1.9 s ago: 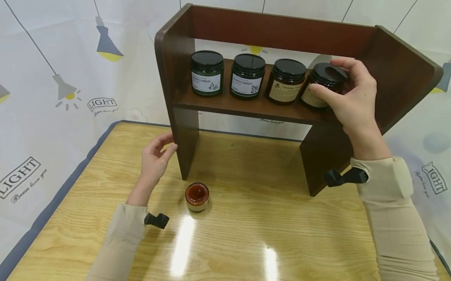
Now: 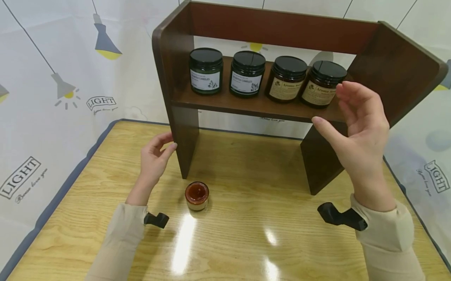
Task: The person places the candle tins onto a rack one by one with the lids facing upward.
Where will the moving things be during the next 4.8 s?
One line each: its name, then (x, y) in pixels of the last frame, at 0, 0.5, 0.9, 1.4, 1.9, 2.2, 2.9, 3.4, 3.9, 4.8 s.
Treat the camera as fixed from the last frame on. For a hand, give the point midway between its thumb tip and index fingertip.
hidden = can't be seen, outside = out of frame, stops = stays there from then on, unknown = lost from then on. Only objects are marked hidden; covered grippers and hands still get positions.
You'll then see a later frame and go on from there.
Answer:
right hand: (324, 106) (303, 124) (284, 138) (269, 150) (256, 156) (247, 160) (230, 169) (222, 175) (215, 182) (205, 195)

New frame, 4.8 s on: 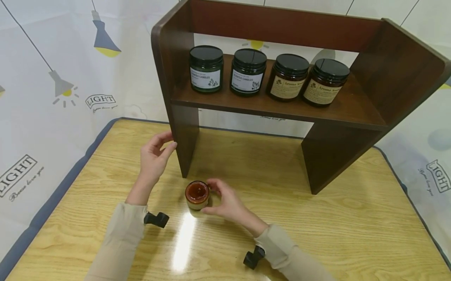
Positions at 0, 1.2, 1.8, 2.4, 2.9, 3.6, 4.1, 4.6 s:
amber candle jar with black lid and tan label: (197, 195) (198, 195) (199, 196) (210, 194) (219, 189) (238, 182) (256, 175) (270, 172)
right hand: (206, 194) (201, 195) (200, 195) (210, 193) (218, 188) (237, 180) (252, 175) (265, 173)

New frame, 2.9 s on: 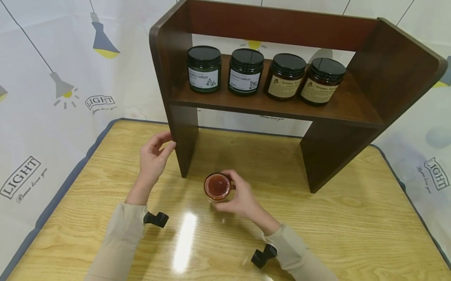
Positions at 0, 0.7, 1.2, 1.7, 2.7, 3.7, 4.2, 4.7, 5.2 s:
amber candle jar with black lid and tan label: (218, 188) (237, 180) (254, 174) (269, 171) (309, 161) (330, 156) (338, 152) (354, 133) (362, 106)
right hand: (217, 187) (236, 179) (250, 174) (263, 171) (301, 161) (325, 154) (336, 146) (353, 125) (361, 100)

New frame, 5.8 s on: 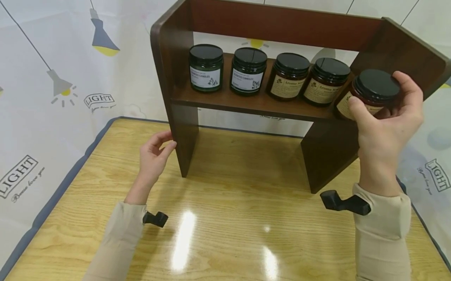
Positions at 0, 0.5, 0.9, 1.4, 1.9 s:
amber candle jar with black lid and tan label: (366, 97) (363, 92) (362, 91) stops

